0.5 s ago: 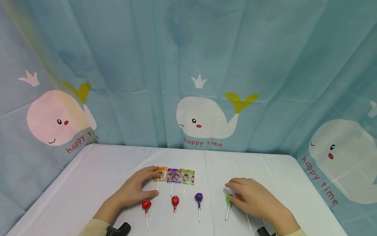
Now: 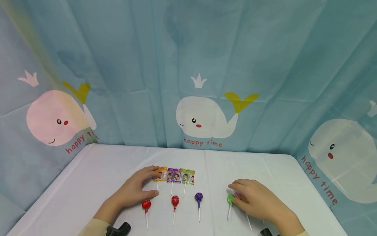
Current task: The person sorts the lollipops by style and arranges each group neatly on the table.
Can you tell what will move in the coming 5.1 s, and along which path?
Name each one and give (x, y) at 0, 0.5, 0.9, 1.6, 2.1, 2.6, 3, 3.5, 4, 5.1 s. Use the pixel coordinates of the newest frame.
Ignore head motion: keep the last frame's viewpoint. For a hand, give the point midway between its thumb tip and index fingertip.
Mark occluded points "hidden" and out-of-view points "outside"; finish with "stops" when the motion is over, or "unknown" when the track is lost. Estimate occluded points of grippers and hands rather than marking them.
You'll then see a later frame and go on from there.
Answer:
right hand: (227, 196) (232, 201) (233, 205) (235, 209) (236, 210) (236, 210) (242, 211) (242, 212) (239, 210) (241, 206)

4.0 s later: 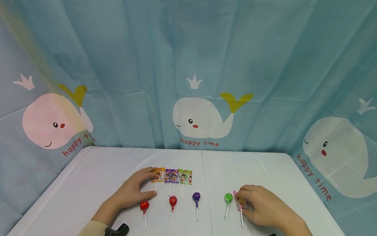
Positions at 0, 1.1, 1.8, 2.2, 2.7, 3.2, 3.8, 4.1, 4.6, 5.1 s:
pink flat-wrapped lollipop: (240, 202) (242, 198) (242, 196) (239, 194) (235, 193) (231, 190) (226, 186) (225, 186) (216, 183) (212, 182)
right hand: (236, 208) (238, 204) (235, 202) (233, 200) (229, 198) (225, 196) (220, 191) (219, 191) (211, 188) (207, 186)

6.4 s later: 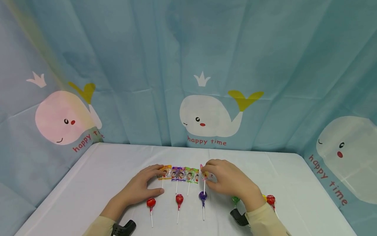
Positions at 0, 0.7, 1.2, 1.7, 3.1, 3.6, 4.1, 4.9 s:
pink flat-wrapped lollipop: (206, 175) (204, 175) (203, 176) (203, 177) (201, 178) stops
right hand: (201, 178) (198, 179) (198, 181) (198, 181) (198, 181) (194, 185) (194, 187) (188, 197)

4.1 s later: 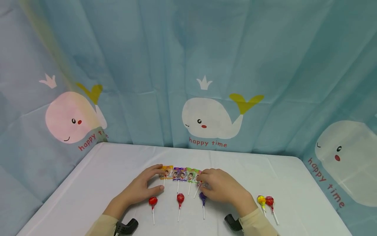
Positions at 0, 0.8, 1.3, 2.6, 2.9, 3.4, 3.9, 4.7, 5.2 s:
red round lollipop: (153, 203) (153, 203) (153, 203) (153, 203) (154, 202) (155, 200) (154, 194) (155, 191) (154, 190)
left hand: (161, 182) (156, 190) (154, 206) (152, 212) (154, 211) (153, 208) (151, 203) (151, 200) (151, 198)
right hand: (195, 186) (189, 195) (186, 200) (178, 208) stops

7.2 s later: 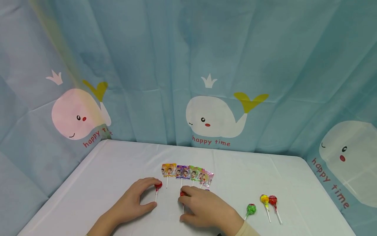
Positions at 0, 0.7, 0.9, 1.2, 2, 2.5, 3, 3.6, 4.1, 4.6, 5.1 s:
right hand: (176, 213) (176, 210) (176, 210) (177, 209) (178, 209) (177, 209) (178, 208) (172, 204) stops

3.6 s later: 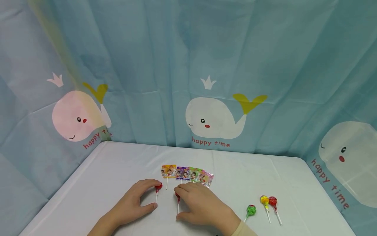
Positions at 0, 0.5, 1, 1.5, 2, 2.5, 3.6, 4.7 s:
red round lollipop: (158, 189) (158, 189) (158, 188) (158, 188) (158, 188) (158, 187) (159, 188) (161, 196)
left hand: (155, 197) (155, 197) (155, 196) (155, 196) (155, 196) (155, 195) (155, 196) (158, 205)
right hand: (172, 205) (171, 207) (170, 207) (171, 207) (171, 208) (171, 209) (172, 206) (180, 202)

